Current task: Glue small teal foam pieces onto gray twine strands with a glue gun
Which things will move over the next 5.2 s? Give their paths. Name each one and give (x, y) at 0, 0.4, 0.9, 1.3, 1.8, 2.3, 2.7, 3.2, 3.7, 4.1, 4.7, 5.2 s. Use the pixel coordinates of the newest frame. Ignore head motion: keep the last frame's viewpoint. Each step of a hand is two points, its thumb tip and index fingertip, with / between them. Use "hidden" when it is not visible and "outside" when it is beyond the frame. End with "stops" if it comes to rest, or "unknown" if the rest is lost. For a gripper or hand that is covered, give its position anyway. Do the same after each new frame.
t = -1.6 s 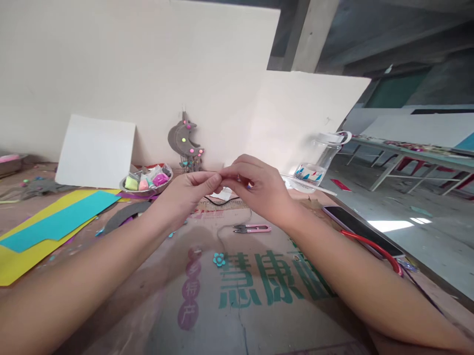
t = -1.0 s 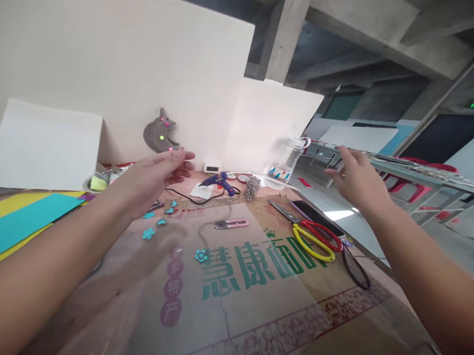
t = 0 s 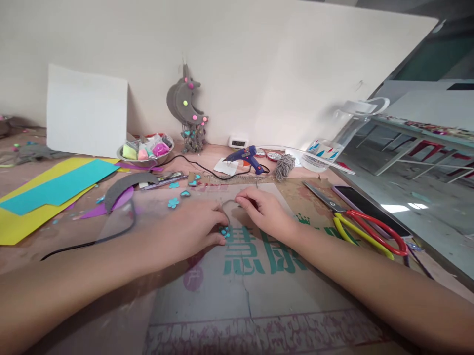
teal foam flower: (224, 232) (228, 223) (230, 204) (231, 199) (231, 205) (231, 207) (228, 199) (226, 198) (226, 201) (227, 204) stops
gray twine strand: (231, 200) (233, 201) (235, 200) (236, 197) (236, 194) (235, 191) (230, 194) (236, 195) stops
pink thread snips: (265, 204) (265, 204) (265, 204) (265, 204) (265, 204) (265, 204) (258, 204) (256, 181) (244, 202) (243, 204) stops
left hand: (227, 238)/(228, 230) (225, 224)/(225, 227) (217, 213)/(222, 211) (225, 203)/(226, 197) (226, 205)/(223, 214) (226, 206)/(222, 215) (226, 201)/(220, 211) (224, 199)/(219, 209) (223, 201)/(220, 210) stops
right hand: (240, 198)/(238, 205) (239, 199)/(239, 207) (235, 200)/(236, 210) (235, 200)/(235, 207) (235, 200)/(233, 208) (245, 189)/(240, 190) (262, 209)/(260, 201) (260, 185)/(254, 188) (247, 203)/(240, 198) (246, 207)/(239, 199) stops

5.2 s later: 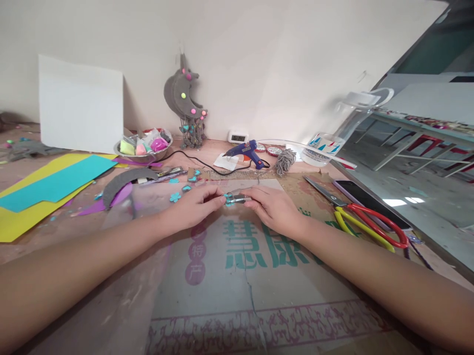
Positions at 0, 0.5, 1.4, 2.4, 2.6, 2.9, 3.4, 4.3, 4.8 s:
teal foam flower: (229, 199) (230, 200) (229, 200) (224, 188) (224, 188) (224, 188) (226, 190) (226, 196) (227, 197)
gray twine strand: (237, 191) (238, 191) (236, 189) (255, 183) stops
pink thread snips: (244, 199) (244, 199) (246, 194) (235, 224) (247, 208) (253, 206) (244, 203) (247, 196) (247, 198)
left hand: (226, 199)/(220, 209) (227, 198)/(221, 208) (227, 200)/(221, 209) (222, 189)/(219, 198) (223, 188)/(219, 197) (223, 188)/(219, 197) (227, 189)/(224, 198) (222, 195)/(216, 203) (223, 196)/(217, 203)
right hand: (247, 202)/(240, 195) (246, 203)/(239, 196) (248, 197)/(241, 192) (241, 227)/(233, 217) (251, 208)/(247, 205) (256, 201)/(254, 207) (247, 200)/(245, 204) (245, 202)/(239, 189) (245, 202)/(240, 191)

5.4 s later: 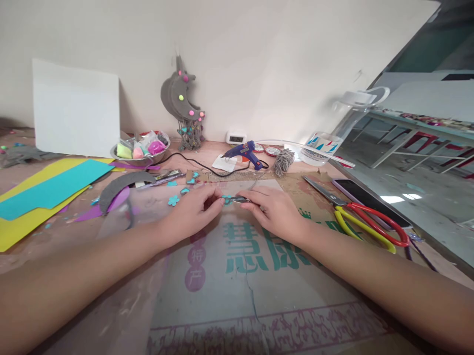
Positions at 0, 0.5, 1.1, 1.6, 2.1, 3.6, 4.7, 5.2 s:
teal foam flower: (227, 200) (228, 199) (227, 200) (227, 199) (228, 201) (219, 185) stops
gray twine strand: (253, 185) (253, 185) (253, 185) (253, 185) (253, 185) (238, 197) (234, 194) (234, 194)
pink thread snips: (244, 200) (245, 199) (244, 200) (246, 198) (246, 200) (240, 232) stops
left hand: (222, 199)/(217, 206) (223, 199)/(219, 206) (223, 200)/(219, 207) (223, 199)/(218, 207) (224, 200)/(218, 208) (216, 185)/(214, 194) stops
right hand: (244, 205)/(238, 195) (245, 204)/(238, 196) (245, 204)/(238, 197) (246, 203)/(239, 193) (246, 203)/(239, 193) (246, 190)/(243, 192) (246, 160)/(247, 152) (244, 157)/(246, 157)

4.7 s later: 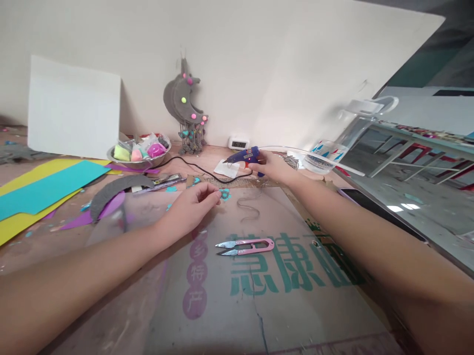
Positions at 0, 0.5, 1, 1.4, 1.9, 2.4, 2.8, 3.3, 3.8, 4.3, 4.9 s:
teal foam flower: (224, 194) (225, 194) (225, 193) (227, 193) (227, 201) (214, 185) stops
blue hot glue gun: (246, 157) (249, 153) (263, 168) (248, 179) (246, 183) (254, 189) stops
left hand: (221, 193)/(217, 203) (223, 194)/(220, 202) (224, 193)/(219, 195) (226, 195)/(221, 200) (228, 199)/(221, 205) (214, 186)/(209, 192) stops
right hand: (250, 166)/(250, 158) (247, 163)/(249, 163) (247, 179)/(247, 181) (236, 191)/(238, 194) (235, 193)/(235, 196) (245, 197)/(244, 197) (245, 197)/(248, 202) (244, 198)/(245, 200) (243, 196)/(247, 200) (243, 195)/(248, 202) (244, 194)/(243, 192)

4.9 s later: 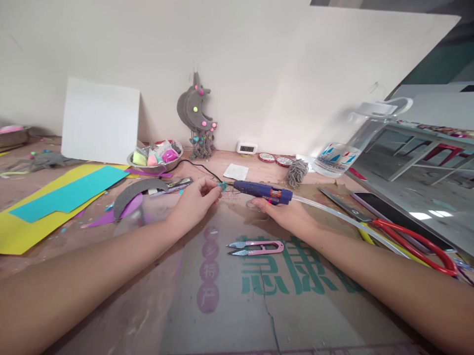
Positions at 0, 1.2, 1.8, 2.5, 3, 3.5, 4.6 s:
blue hot glue gun: (260, 191) (260, 192) (260, 193) (261, 191) (261, 191) (262, 190) (250, 162)
right hand: (253, 197)/(252, 195) (253, 198)/(254, 198) (253, 199)/(254, 199) (253, 198)/(255, 199) (254, 198)/(255, 200) (255, 196)/(254, 195) (250, 169)/(255, 170)

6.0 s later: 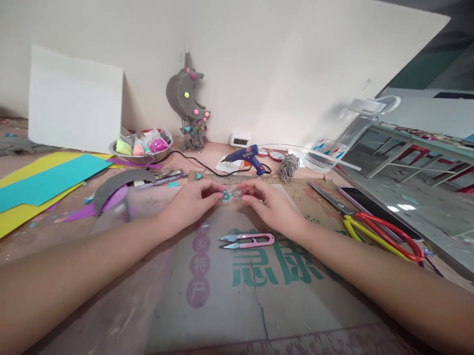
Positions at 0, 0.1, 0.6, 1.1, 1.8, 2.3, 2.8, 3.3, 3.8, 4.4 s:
teal foam flower: (225, 196) (225, 194) (216, 181) (226, 195) (236, 210) (232, 201) (227, 198) (229, 199) (231, 202) (231, 202)
gray twine strand: (236, 192) (236, 192) (237, 192) (241, 203) (240, 195) (238, 190) (240, 194) (238, 197) (235, 200) (236, 201)
left hand: (225, 194)/(226, 194) (224, 193)/(225, 194) (218, 180)/(214, 183) (225, 193)/(226, 186) (232, 204)/(239, 211) (228, 200)/(231, 205) (225, 198)/(228, 197) (228, 199)/(231, 195) (229, 201)/(233, 200) (230, 200)/(233, 201)
right hand: (246, 196)/(239, 189) (243, 196)/(238, 189) (250, 193)/(236, 189) (248, 197)/(242, 200) (240, 202)/(235, 206) (247, 190)/(239, 191) (246, 193)/(240, 195) (243, 197)/(237, 200) (241, 199)/(234, 202) (240, 202)/(236, 205)

